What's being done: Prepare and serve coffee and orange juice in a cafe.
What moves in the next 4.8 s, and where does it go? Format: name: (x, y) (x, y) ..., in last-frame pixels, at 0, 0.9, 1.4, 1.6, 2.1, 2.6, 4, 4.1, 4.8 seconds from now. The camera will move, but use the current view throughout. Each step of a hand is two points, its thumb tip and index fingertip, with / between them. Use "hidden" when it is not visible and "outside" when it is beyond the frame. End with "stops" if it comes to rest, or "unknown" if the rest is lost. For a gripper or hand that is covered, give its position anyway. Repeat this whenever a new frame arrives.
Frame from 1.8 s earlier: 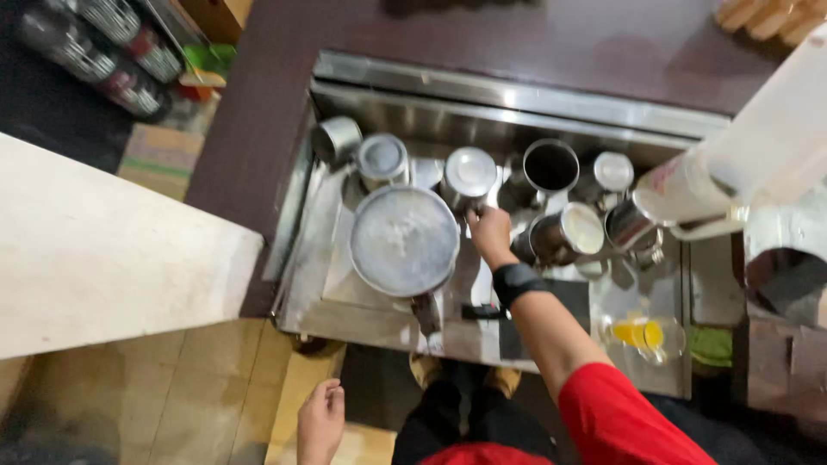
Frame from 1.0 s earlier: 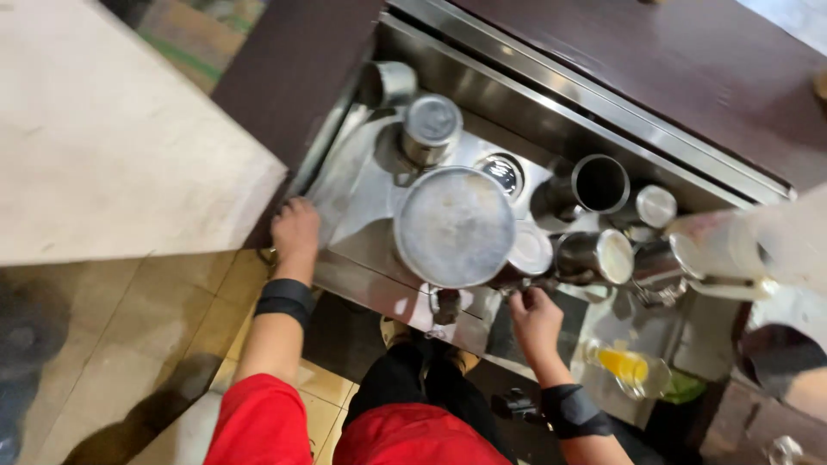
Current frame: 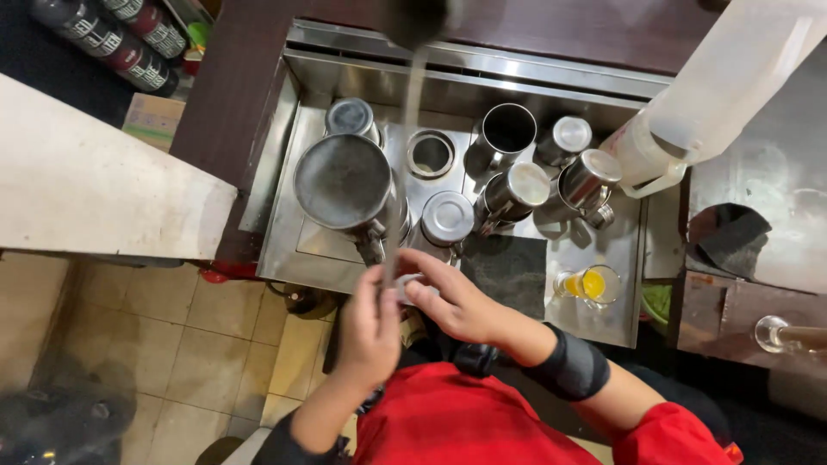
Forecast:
long-handled steel ladle: (416, 23) (434, 146) (428, 157) (427, 157) (428, 158) (432, 158) (428, 151) (429, 147) (633, 208)
left hand: (389, 291)/(384, 267) (357, 426)/(356, 423) (359, 436)/(363, 435) (358, 434)/(361, 432) (365, 428)/(370, 426) (367, 431)/(373, 432) (364, 420)/(367, 419) (363, 417)/(366, 417) (366, 383)/(368, 384)
right hand: (411, 287)/(395, 259) (467, 205)/(459, 211) (458, 203)/(457, 210) (457, 204)/(456, 210) (461, 202)/(463, 206) (457, 204)/(456, 212) (497, 220)/(485, 231) (511, 228)/(492, 239) (721, 407)/(683, 393)

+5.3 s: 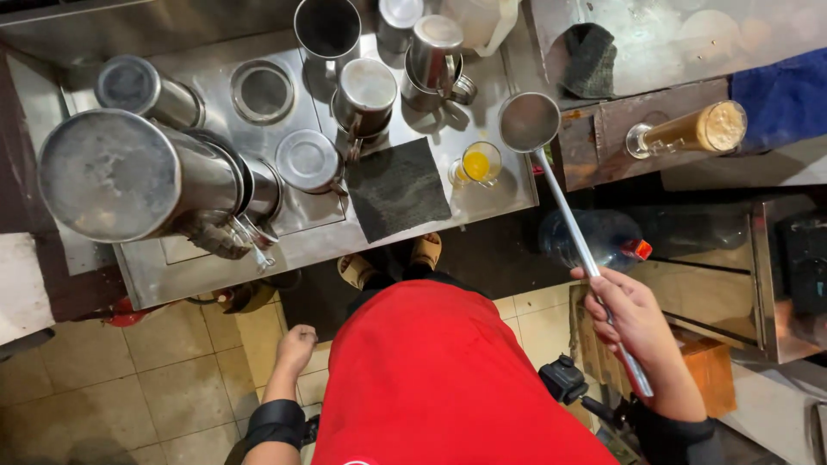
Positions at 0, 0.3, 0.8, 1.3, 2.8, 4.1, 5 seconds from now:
long-handled steel ladle: (530, 123) (526, 134) (521, 134) (516, 131) (509, 131) (511, 126) (514, 128)
right hand: (595, 279)/(572, 275) (584, 284)/(564, 280) (585, 283)/(565, 279) (582, 283)/(564, 280) (564, 285)/(554, 279) (565, 285)/(558, 278) (565, 288)/(561, 278)

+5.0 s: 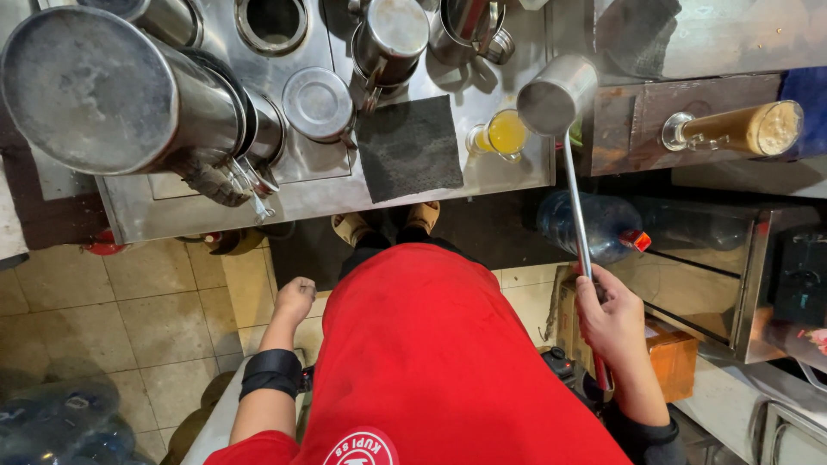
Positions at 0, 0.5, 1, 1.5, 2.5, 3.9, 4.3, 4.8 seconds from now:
upside-down steel mug: (319, 105) (319, 105) (319, 105) (319, 105) (319, 105) (313, 101) (270, 42) outside
long-handled steel ladle: (556, 98) (555, 98) (582, 33) outside outside outside outside outside
left hand: (311, 286)/(313, 285) (311, 285)/(313, 285) (309, 282)/(311, 282) (303, 299)/(305, 298) (284, 306)/(280, 303) (101, 321)/(117, 328) (94, 259)/(103, 273) (74, 236)/(83, 247)
right hand: (580, 279)/(575, 267) (586, 279)/(576, 270) (678, 276)/(635, 261) (521, 175)/(482, 172) (353, 110)/(359, 87) (336, 143)/(353, 141) (299, 86)/(311, 90) (275, 31)/(280, 35)

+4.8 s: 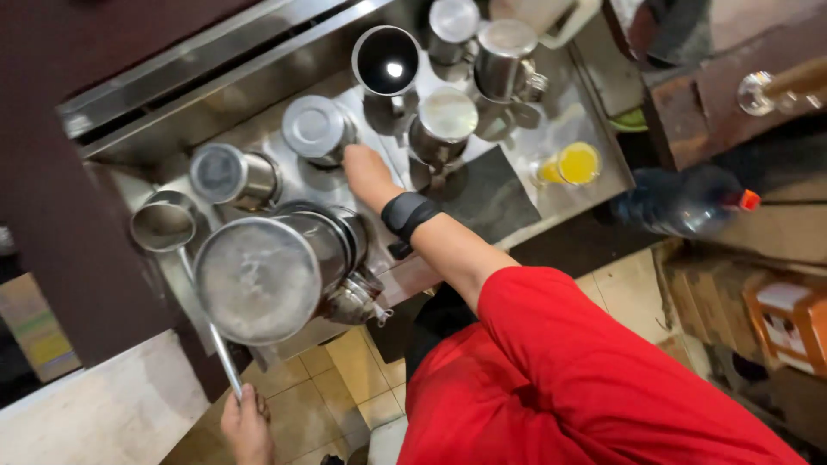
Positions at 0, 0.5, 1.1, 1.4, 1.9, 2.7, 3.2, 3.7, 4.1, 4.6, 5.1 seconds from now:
long-handled steel ladle: (164, 222) (180, 189) (216, 188) (216, 188) (216, 188) (216, 188) (216, 188) (216, 188) (216, 188) hidden hidden
glass mug of orange juice: (570, 165) (570, 165) (580, 167) (567, 168) (567, 172) (691, 214) (745, 247) (754, 248) (747, 253) (745, 266) (759, 266)
dark gray cloth: (678, 26) (678, 26) (678, 26) (678, 26) (678, 26) (678, 26) (707, 39) (683, 38) (679, 58) (565, 61) (558, 66)
left hand: (247, 387)/(255, 394) (255, 334)/(262, 333) (306, 373)/(302, 381) (387, 391)/(386, 387) (438, 345)/(433, 340) (672, 118)/(665, 99) (725, 17)/outside (685, 44)/outside (666, 57)/(679, 32) (579, 106)/(575, 77) (578, 116)/(579, 83)
right hand: (347, 162)/(351, 163) (510, 258)/(513, 251) (606, 186)/(603, 170) (593, 181)/(585, 185) (592, 181)/(594, 190) (710, 231)/(701, 237) (754, 268)/(739, 267) (762, 266)/(747, 265) (754, 275)/(739, 273) (750, 288)/(736, 285) (765, 288)/(750, 281)

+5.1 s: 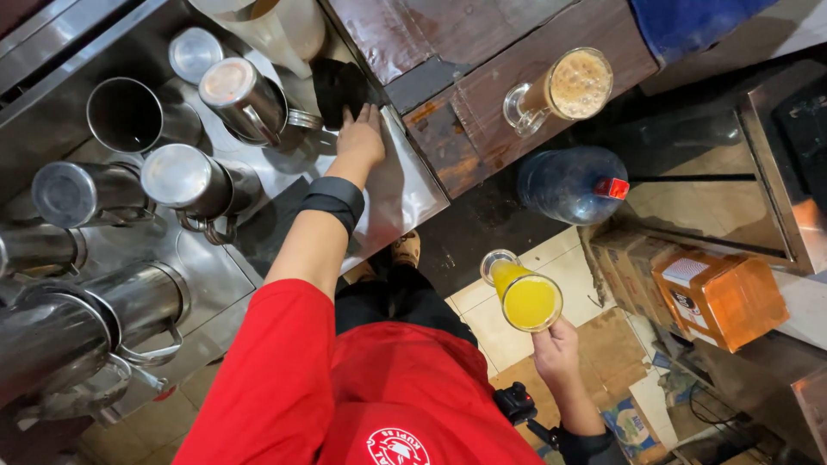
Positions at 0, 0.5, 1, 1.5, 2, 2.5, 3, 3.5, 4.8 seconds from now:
glass mug of orange juice: (526, 297) (526, 298) (538, 309) (548, 334) (586, 397) outside outside outside outside
glass mug of frothy coffee: (565, 89) (565, 89) (563, 90) (547, 85) (546, 188) (508, 359) (558, 414) (689, 417) outside
left hand: (374, 140)/(373, 103) (448, 134)/(443, 128) (543, 129)/(528, 121) (526, 115)/(530, 131) (520, 207)/(505, 227) (479, 372)/(476, 382) (541, 421)/(533, 425) (680, 423)/(674, 428) outside
right hand: (534, 319)/(526, 310) (533, 320)/(525, 313) (544, 333)/(532, 331) (558, 362)/(543, 359) (589, 430)/(574, 423) outside outside outside outside

